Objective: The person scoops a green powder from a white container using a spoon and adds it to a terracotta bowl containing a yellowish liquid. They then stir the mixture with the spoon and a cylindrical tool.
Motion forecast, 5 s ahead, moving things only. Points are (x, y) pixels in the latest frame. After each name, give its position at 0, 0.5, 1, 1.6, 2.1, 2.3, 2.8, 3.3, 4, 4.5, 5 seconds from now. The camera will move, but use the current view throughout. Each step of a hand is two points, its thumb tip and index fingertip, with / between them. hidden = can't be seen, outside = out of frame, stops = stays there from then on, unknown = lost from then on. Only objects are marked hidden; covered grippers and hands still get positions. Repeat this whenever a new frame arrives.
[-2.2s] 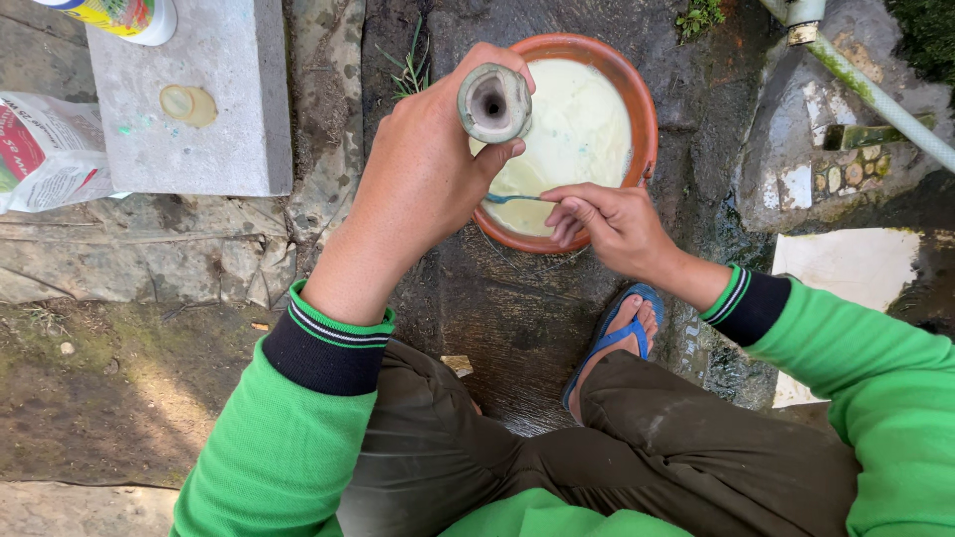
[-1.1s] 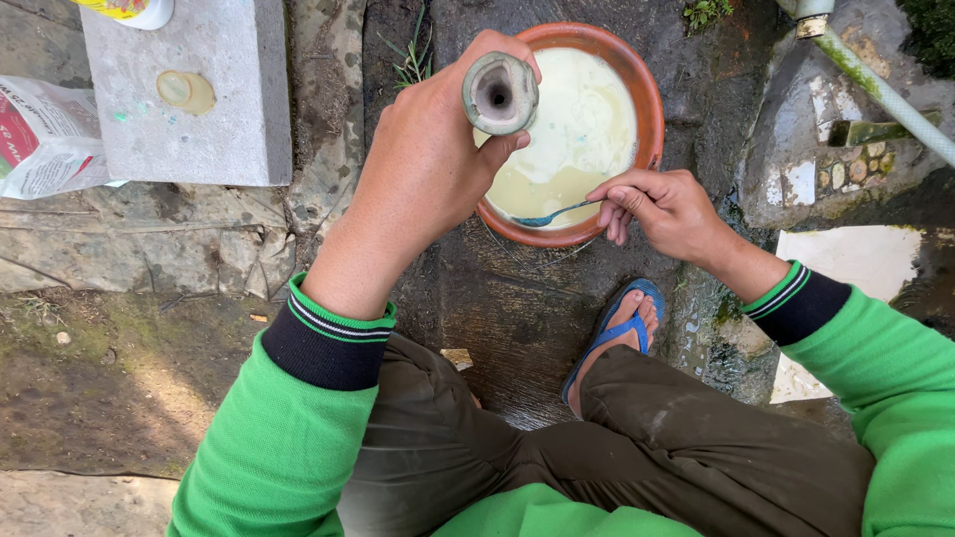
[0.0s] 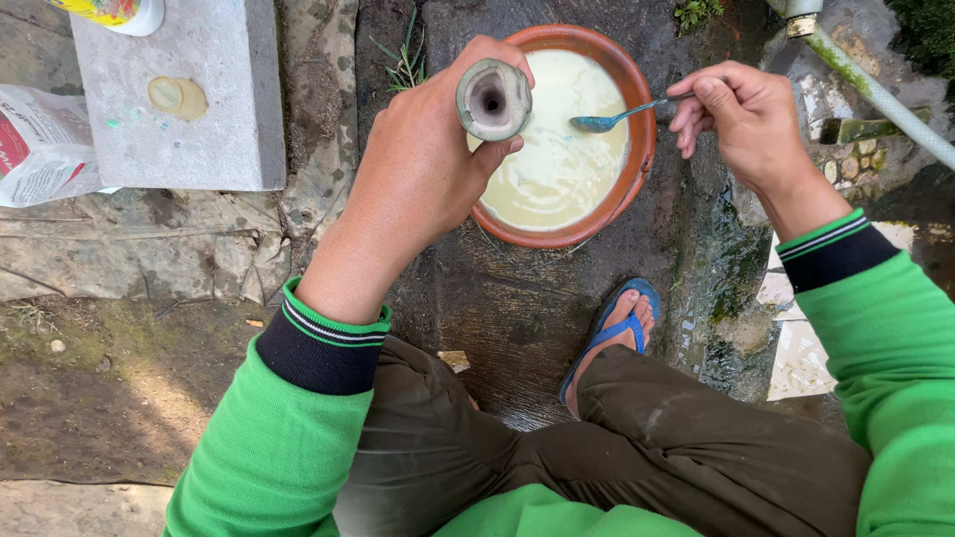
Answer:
metal spoon with blue-green residue: (624, 113) (600, 150) (633, 137) (638, 126) (619, 177) (613, 177) (603, 104) (553, 165) (523, 220) (577, 180) (558, 189)
right hand: (701, 81)/(675, 94) (661, 111)/(638, 126) (702, 88)/(679, 106) (682, 88)/(667, 103) (622, 161)/(622, 163) (610, 158)/(609, 160) (658, 61)/(637, 81) (598, 135)/(581, 150) (561, 221)/(547, 222) (631, 168)/(611, 174) (601, 170)/(584, 180)

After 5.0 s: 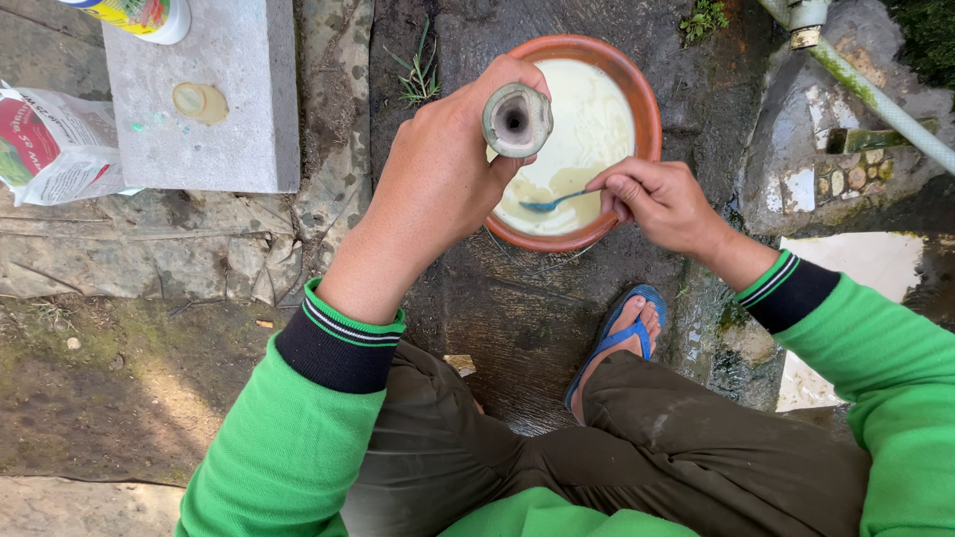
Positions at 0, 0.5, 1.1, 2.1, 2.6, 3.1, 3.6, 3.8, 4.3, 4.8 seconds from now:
metal spoon with blue-green residue: (567, 195) (605, 185) (630, 163) (627, 144) (652, 122) (656, 105) (654, 107) (653, 108) (659, 94) (697, 76)
grey stirring pipe: (516, 122) (517, 123) (515, 121) (543, 120) (591, 145) (591, 132) (609, 171) (600, 161) (579, 116) (603, 157)
left hand: (536, 145)/(535, 93) (540, 146)/(536, 94) (541, 147)/(539, 94) (570, 146)/(557, 95) (586, 180)/(592, 112) (594, 154)/(610, 85) (595, 208)/(605, 142) (584, 180)/(597, 126) (614, 158)/(586, 102) (580, 174)/(598, 114)
right hand: (610, 178)/(592, 187) (651, 162)/(635, 175) (675, 124)/(658, 141) (676, 115)/(660, 128) (691, 103)/(678, 112) (697, 91)/(683, 97) (691, 94)/(680, 97) (689, 96)/(676, 100) (713, 68)/(692, 82) (773, 28)/(744, 50)

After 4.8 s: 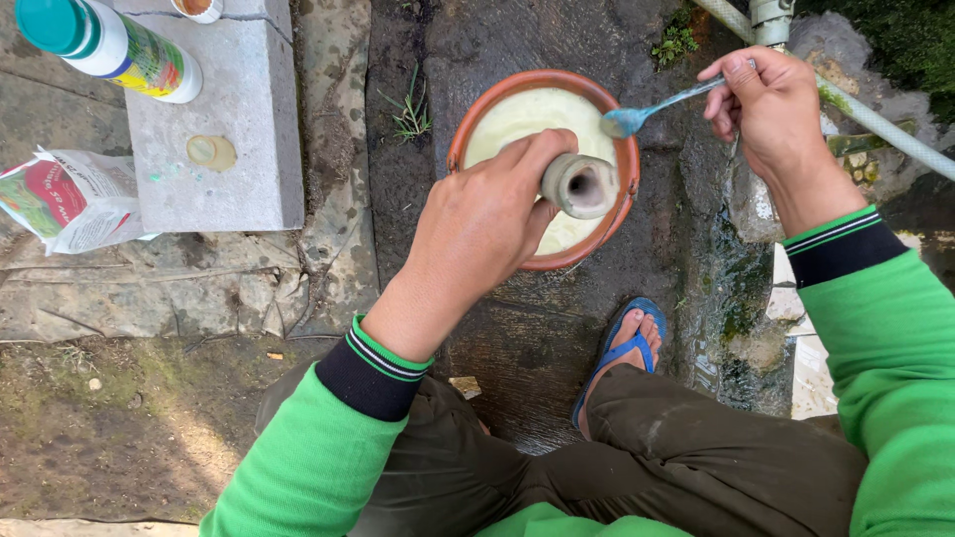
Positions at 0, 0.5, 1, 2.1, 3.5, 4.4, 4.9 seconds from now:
metal spoon with blue-green residue: (666, 103) (580, 42) (271, 84) (184, 86) stops
grey stirring pipe: (573, 183) (536, 158) (509, 221) (493, 103) (575, 138) (571, 138) (547, 173)
left hand: (555, 200)/(563, 147) (559, 198)/(519, 130) (531, 243)/(511, 204) (510, 145)/(476, 50) (480, 154)/(408, 50) (488, 153)/(437, 62) (486, 152)/(443, 68)
right hand: (732, 55)/(709, 76) outside/(657, 14) (343, 46)/(326, 48) (498, 152)/(476, 120) (550, 180)/(540, 132) (548, 183)/(532, 136) (537, 218)/(515, 184)

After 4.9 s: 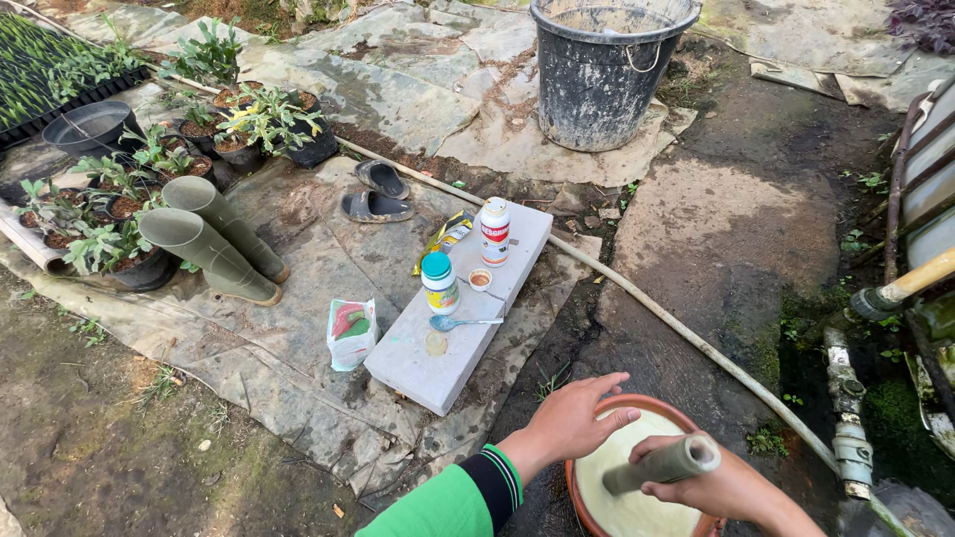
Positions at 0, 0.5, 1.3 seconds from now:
grey stirring pipe: (661, 465) (684, 462) (682, 467)
right hand: (645, 493)/(635, 464) (671, 489)/(667, 456) (674, 495)/(663, 464)

